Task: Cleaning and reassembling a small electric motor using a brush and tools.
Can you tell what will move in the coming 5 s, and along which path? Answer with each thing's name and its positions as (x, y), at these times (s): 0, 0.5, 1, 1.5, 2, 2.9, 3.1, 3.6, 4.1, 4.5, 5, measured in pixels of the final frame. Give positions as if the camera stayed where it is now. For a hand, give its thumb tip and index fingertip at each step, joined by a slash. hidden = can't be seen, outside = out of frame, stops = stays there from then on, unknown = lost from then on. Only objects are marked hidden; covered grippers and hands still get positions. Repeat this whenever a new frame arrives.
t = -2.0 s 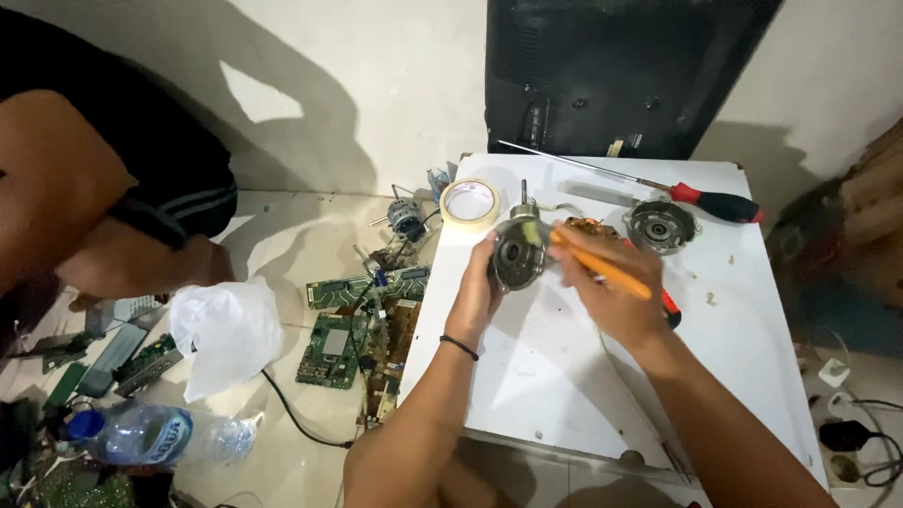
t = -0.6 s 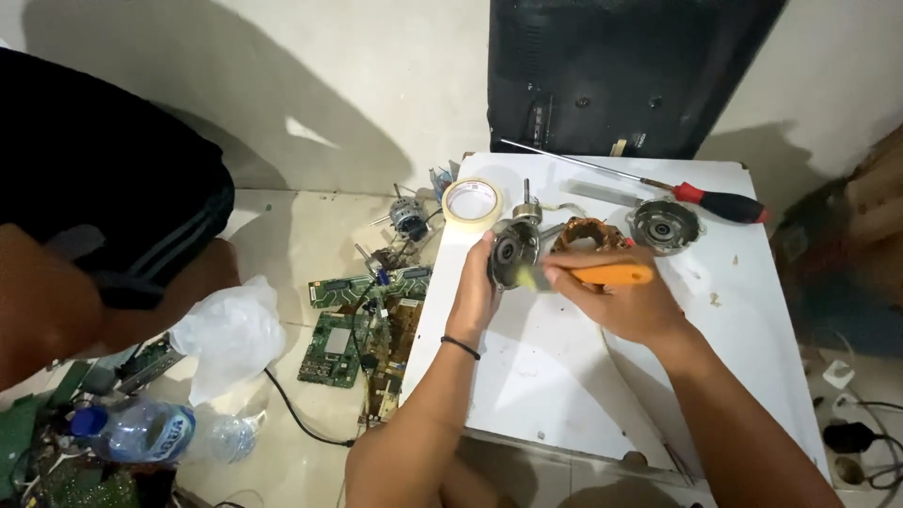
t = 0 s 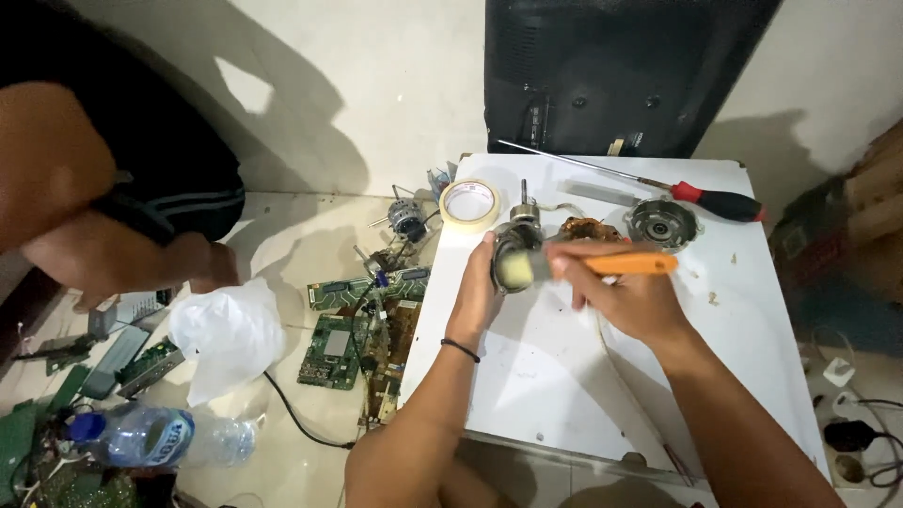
orange-handled paintbrush: (588, 264) (593, 259) (593, 257) (589, 260) (590, 260) (656, 232) (651, 235) (588, 267) (578, 271) (571, 296) (574, 291)
metal motor end cap with side rod: (515, 257) (510, 255) (511, 258) (513, 256) (516, 257) (529, 260) (523, 260) (506, 264) (509, 253) (498, 251) (495, 250)
left hand: (489, 234)/(525, 242) (478, 234)/(513, 234) (477, 236)/(513, 235) (483, 235)/(520, 243) (487, 237)/(517, 224) (509, 246)/(518, 229) (501, 243)/(512, 228) (462, 243)/(490, 241) (513, 245)/(504, 225) (493, 230)/(501, 238) (490, 230)/(492, 232)
right hand: (554, 276)/(540, 264) (559, 269)/(549, 256) (560, 261)/(551, 247) (559, 260)/(556, 243) (571, 252)/(563, 233) (641, 212)/(626, 223) (636, 212)/(618, 210) (585, 268)/(561, 239) (595, 271)/(570, 246) (572, 268)/(560, 252) (560, 266)/(556, 249)

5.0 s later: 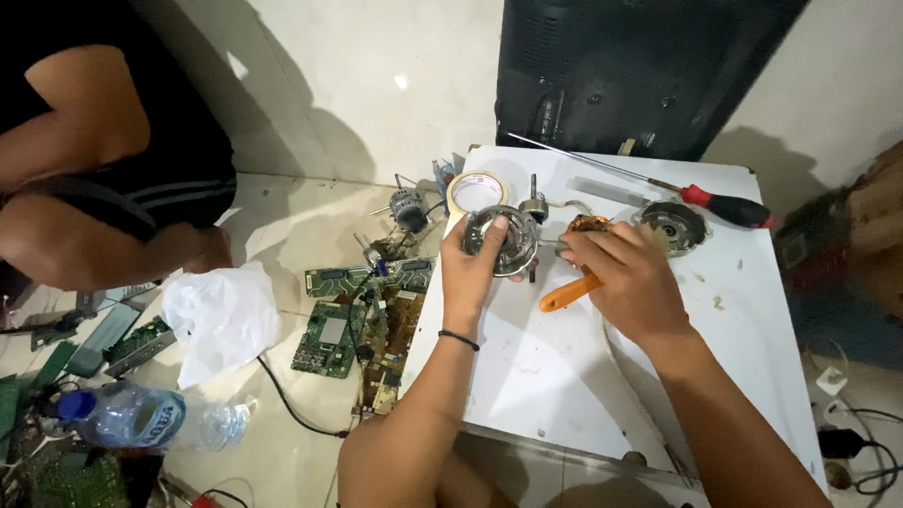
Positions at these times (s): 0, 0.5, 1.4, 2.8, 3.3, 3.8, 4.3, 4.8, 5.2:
orange-handled paintbrush: (584, 285) (595, 272) (684, 250) (732, 197) (709, 202) (683, 219) (674, 229) (673, 232) (689, 227)
metal motor end cap with side rod: (502, 241) (514, 242) (481, 227) (536, 281) stops
motor rotor with shaft: (533, 209) (533, 209) (533, 209) (533, 209) (538, 203) (519, 169) (573, 187) (582, 194) (558, 184)
left hand: (501, 220)/(503, 223) (534, 245)/(516, 227) (502, 221)/(473, 209) (542, 241)/(527, 235) (546, 223)/(516, 202) (531, 194)/(514, 156) (586, 208)/(570, 159) (574, 214)/(582, 168) (548, 205)/(556, 162)
right hand: (571, 259)/(568, 241) (585, 253)/(577, 238) (662, 208)/(649, 198) (772, 167)/(706, 179) (666, 194)/(673, 181) (664, 216)/(662, 201) (654, 226)/(636, 213) (658, 225)/(643, 210) (689, 222)/(674, 203)

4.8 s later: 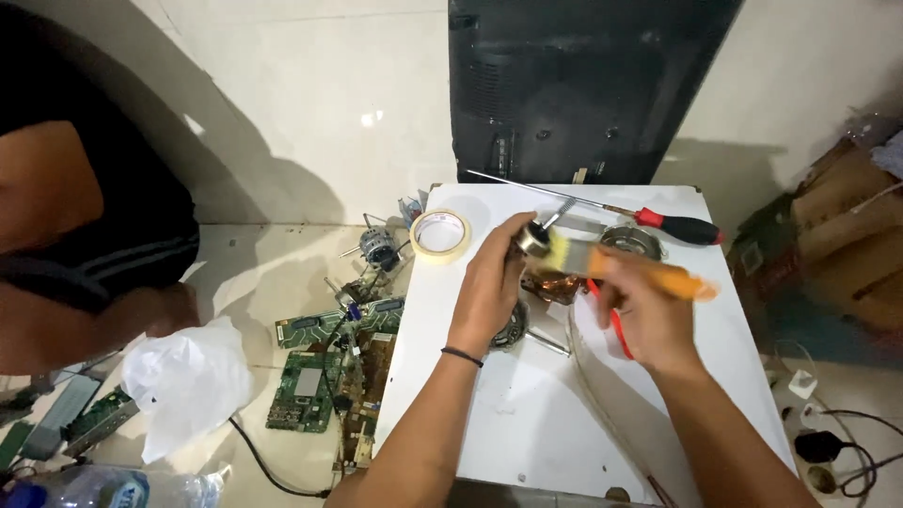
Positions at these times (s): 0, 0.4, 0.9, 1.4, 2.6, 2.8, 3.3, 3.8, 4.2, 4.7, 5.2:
orange-handled paintbrush: (624, 268) (636, 264) (656, 253) (710, 228) hidden hidden hidden hidden (653, 312) stops
metal motor end cap with side rod: (511, 323) (511, 323) (511, 323) (511, 323) (511, 323) (496, 323) (495, 313) (491, 310) (495, 309) (510, 306) (516, 294)
motor rotor with shaft: (533, 238) (510, 229) (492, 224) (489, 224) (681, 249) (672, 253) (664, 256) (659, 256) (625, 265) (576, 295) (550, 311)
left hand: (529, 258)/(531, 214) (503, 250)/(506, 210) (491, 244)/(481, 203) (492, 243)/(479, 204) (527, 285)/(505, 264) (505, 320)/(486, 291) (508, 295)/(508, 288) (508, 295)/(507, 284) (510, 289)/(507, 284) (516, 274)/(514, 273) (527, 266)/(521, 260)
right hand: (609, 263)/(594, 248) (636, 259)/(621, 241) (651, 248)/(649, 229) (703, 243)/(723, 250) (704, 237)/(672, 234) (699, 237)/(669, 238) (685, 238)/(656, 240) (675, 238)/(653, 242) (618, 262)/(608, 245) (556, 312)/(565, 269) (525, 337)/(536, 285)

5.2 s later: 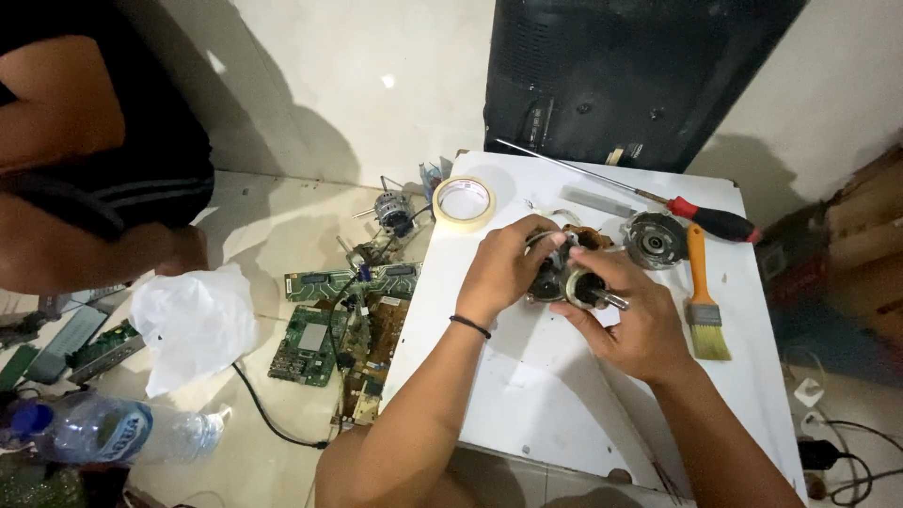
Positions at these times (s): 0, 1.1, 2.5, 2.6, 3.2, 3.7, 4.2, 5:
metal motor end cap with side rod: (547, 268) (598, 231) (561, 239) (561, 238) (562, 238) (568, 242) (502, 217) (514, 221)
motor rotor with shaft: (584, 288) (613, 244) (572, 246) (572, 245) (572, 245) (578, 246) (514, 217) (526, 223)
copper-wound motor stator: (587, 240) (587, 240) (587, 240) (587, 240) (587, 240) (587, 240) (580, 254) (646, 216)
left hand: (562, 240)/(555, 234) (611, 273)/(602, 200) (544, 222)/(574, 201) (544, 224)/(573, 205) (546, 220)/(572, 202) (550, 223)/(581, 208) (476, 197)/(498, 175) (482, 200)/(508, 182)
right hand: (556, 312)/(575, 259) (602, 267)/(633, 221) (616, 256)/(617, 278) (624, 246)/(614, 264) (601, 260)/(602, 267) (611, 248)/(604, 263) (577, 276)/(600, 233) (619, 245)/(629, 239)

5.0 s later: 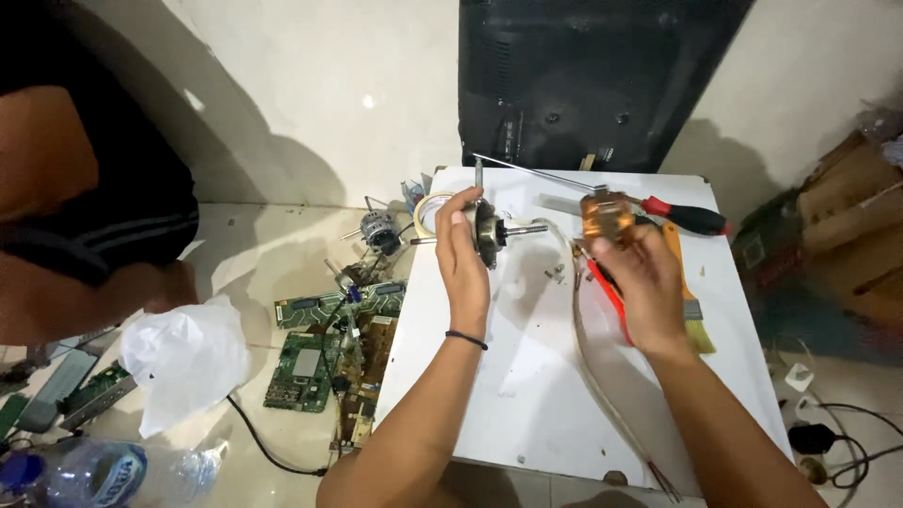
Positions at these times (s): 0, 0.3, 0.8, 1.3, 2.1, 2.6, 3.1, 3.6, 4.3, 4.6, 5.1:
metal motor end cap with side rod: (484, 233) (494, 238) (532, 251) (534, 255) (535, 256) (523, 246) (519, 244) stops
motor rotor with shaft: (498, 233) (506, 239) (564, 258) (580, 267) (576, 271) (572, 266) (565, 265) (540, 267) (541, 275) stops
copper-wound motor stator: (607, 219) (605, 227) (549, 256) (546, 259) (545, 259) (544, 260) (546, 260) (537, 264) stops
left hand: (453, 214)/(478, 195) (465, 217)/(488, 196) (509, 230)/(534, 212) (516, 233)/(546, 218) (517, 236)/(549, 224) (545, 256)/(544, 221) (530, 252)/(536, 212) (506, 249)/(522, 210) (507, 252)/(532, 217) stops
right hand: (590, 247)/(600, 240) (608, 245)/(626, 214) (546, 292)/(572, 223) (539, 305)/(566, 234) (538, 309)/(562, 229) (535, 303)/(577, 235) (532, 304)/(567, 230) (530, 312)/(560, 234) (530, 313)/(543, 260) stops

